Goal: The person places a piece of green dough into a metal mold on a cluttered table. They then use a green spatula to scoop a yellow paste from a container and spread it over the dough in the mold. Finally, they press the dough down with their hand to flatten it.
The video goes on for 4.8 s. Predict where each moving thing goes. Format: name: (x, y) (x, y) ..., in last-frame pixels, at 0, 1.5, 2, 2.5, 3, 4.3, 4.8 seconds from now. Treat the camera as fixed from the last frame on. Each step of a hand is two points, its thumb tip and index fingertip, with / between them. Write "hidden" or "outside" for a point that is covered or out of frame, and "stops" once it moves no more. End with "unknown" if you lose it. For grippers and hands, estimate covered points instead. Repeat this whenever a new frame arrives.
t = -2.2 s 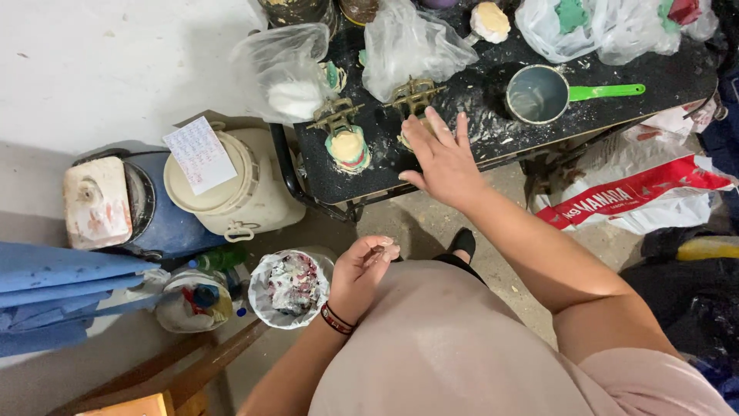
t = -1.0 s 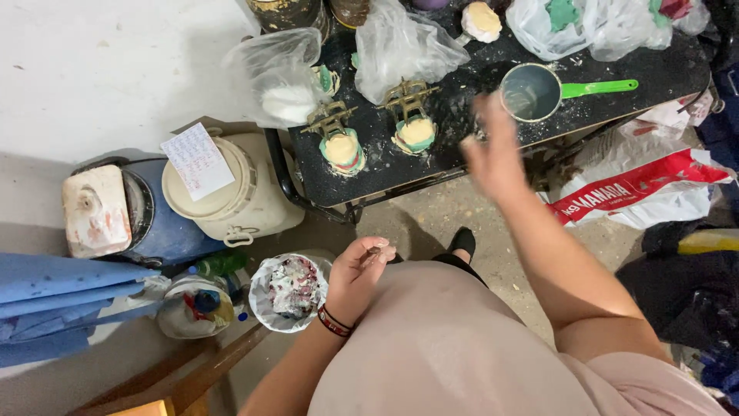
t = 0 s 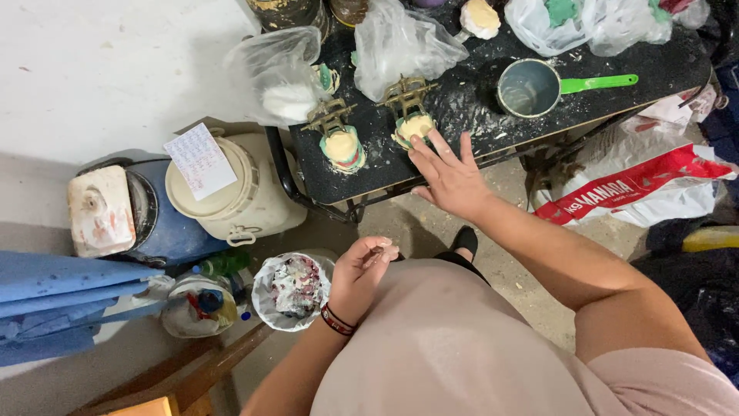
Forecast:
right hand: (412, 191)/(410, 150) (488, 115)/(530, 65) (476, 126)/(507, 77) (414, 188)/(422, 161) (421, 185)/(430, 159) (417, 182)/(432, 158) (518, 123)/(522, 79)

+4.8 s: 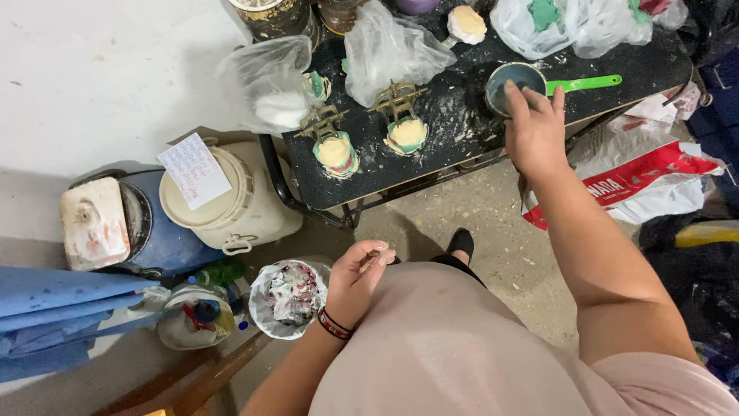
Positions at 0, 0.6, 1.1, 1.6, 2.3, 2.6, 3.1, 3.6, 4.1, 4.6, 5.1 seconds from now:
right hand: (508, 125)/(510, 82) (488, 136)/(505, 77) (389, 196)/(384, 160) (384, 191)/(378, 141) (418, 194)/(416, 146) (414, 183)/(425, 129) (487, 113)/(529, 54) (511, 122)/(509, 94) (457, 157)/(447, 136) (390, 191)/(382, 145) (414, 194)/(409, 152)

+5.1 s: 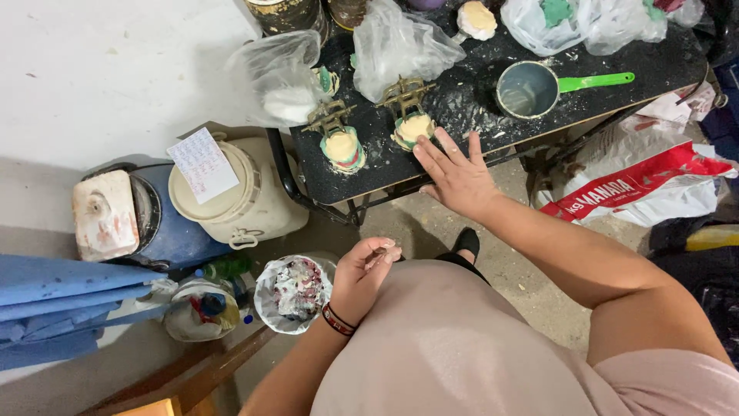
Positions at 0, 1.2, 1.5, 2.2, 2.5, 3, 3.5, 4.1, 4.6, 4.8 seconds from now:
right hand: (420, 189)/(415, 147) (532, 120)/(535, 89) (405, 179)/(392, 151) (413, 180)/(417, 138) (413, 168)/(427, 118) (510, 115)/(552, 57) (524, 122)/(525, 102) (434, 146)/(443, 95) (408, 182)/(430, 129) (391, 198)/(408, 145)

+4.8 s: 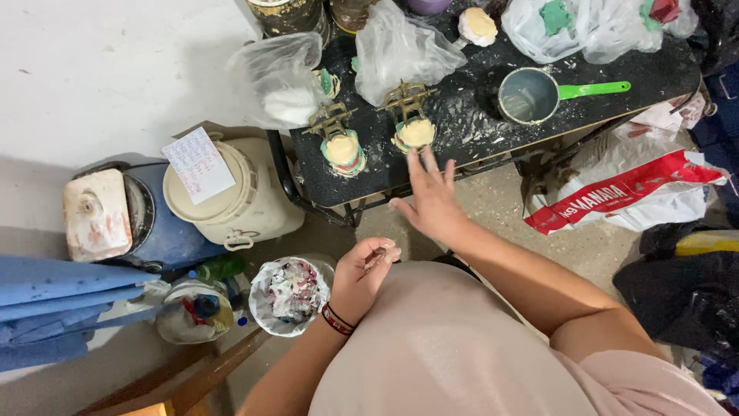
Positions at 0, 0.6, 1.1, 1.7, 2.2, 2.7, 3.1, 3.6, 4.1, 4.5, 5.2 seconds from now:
gray-blue mixing bowl: (529, 96) (529, 96) (529, 96) (529, 96) (529, 96) (514, 114) (555, 98) (623, 102) (659, 86) (718, 90) outside
green spatula: (587, 90) (587, 90) (587, 90) (587, 90) (587, 90) (564, 103) (596, 83) (688, 62) (673, 145) outside outside
left hand: (390, 256)/(391, 244) (397, 257)/(399, 245) (442, 236)/(440, 224) (551, 123)/(564, 50) (559, 124)/(530, 58) (486, 110)/(483, 107) (540, 88)/(526, 81) (618, 75)/(621, 68) (645, 61)/(651, 53) (702, 61)/(712, 54) outside
right hand: (392, 202)/(409, 149) (520, 125)/(517, 96) (532, 131)/(557, 83) (566, 147)/(563, 82) (591, 102)/(587, 72) (566, 107)/(561, 103) (595, 94)/(593, 92) outside/(712, 38) (685, 141)/(679, 153) outside outside

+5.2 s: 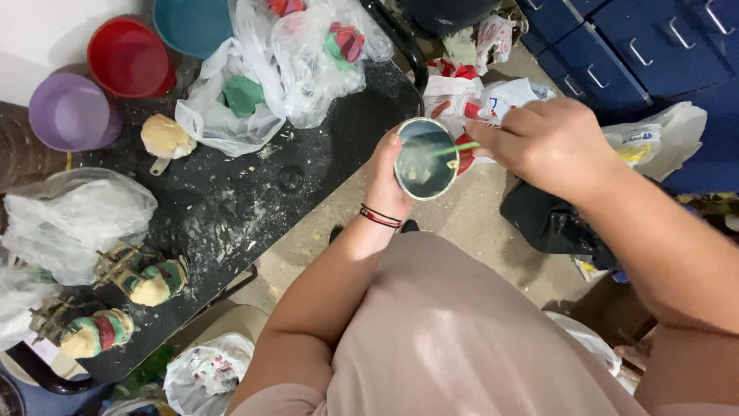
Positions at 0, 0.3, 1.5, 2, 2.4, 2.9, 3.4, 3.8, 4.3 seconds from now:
gray-blue mixing bowl: (425, 158) (419, 152) (412, 153) (411, 161) (358, 182) (256, 205) (236, 203) stops
green spatula: (469, 146) (462, 163) (529, 115) (516, 126) (418, 154) (281, 165) (240, 191) stops
left hand: (396, 139)/(416, 126) (394, 130)/(401, 125) (365, 146)/(386, 133) (365, 155)/(382, 140) (319, 181)/(329, 159) (251, 225)/(242, 203) (238, 225)/(228, 208) (209, 251)/(222, 250) (254, 295)/(246, 317)
right hand: (489, 131)/(475, 124) (476, 163)/(496, 176) (535, 126)/(541, 120) (521, 142)/(525, 135) (417, 177)/(406, 174) (294, 177)/(277, 167) (271, 190)/(232, 182) (351, 163)/(353, 162) (319, 228)/(337, 226)

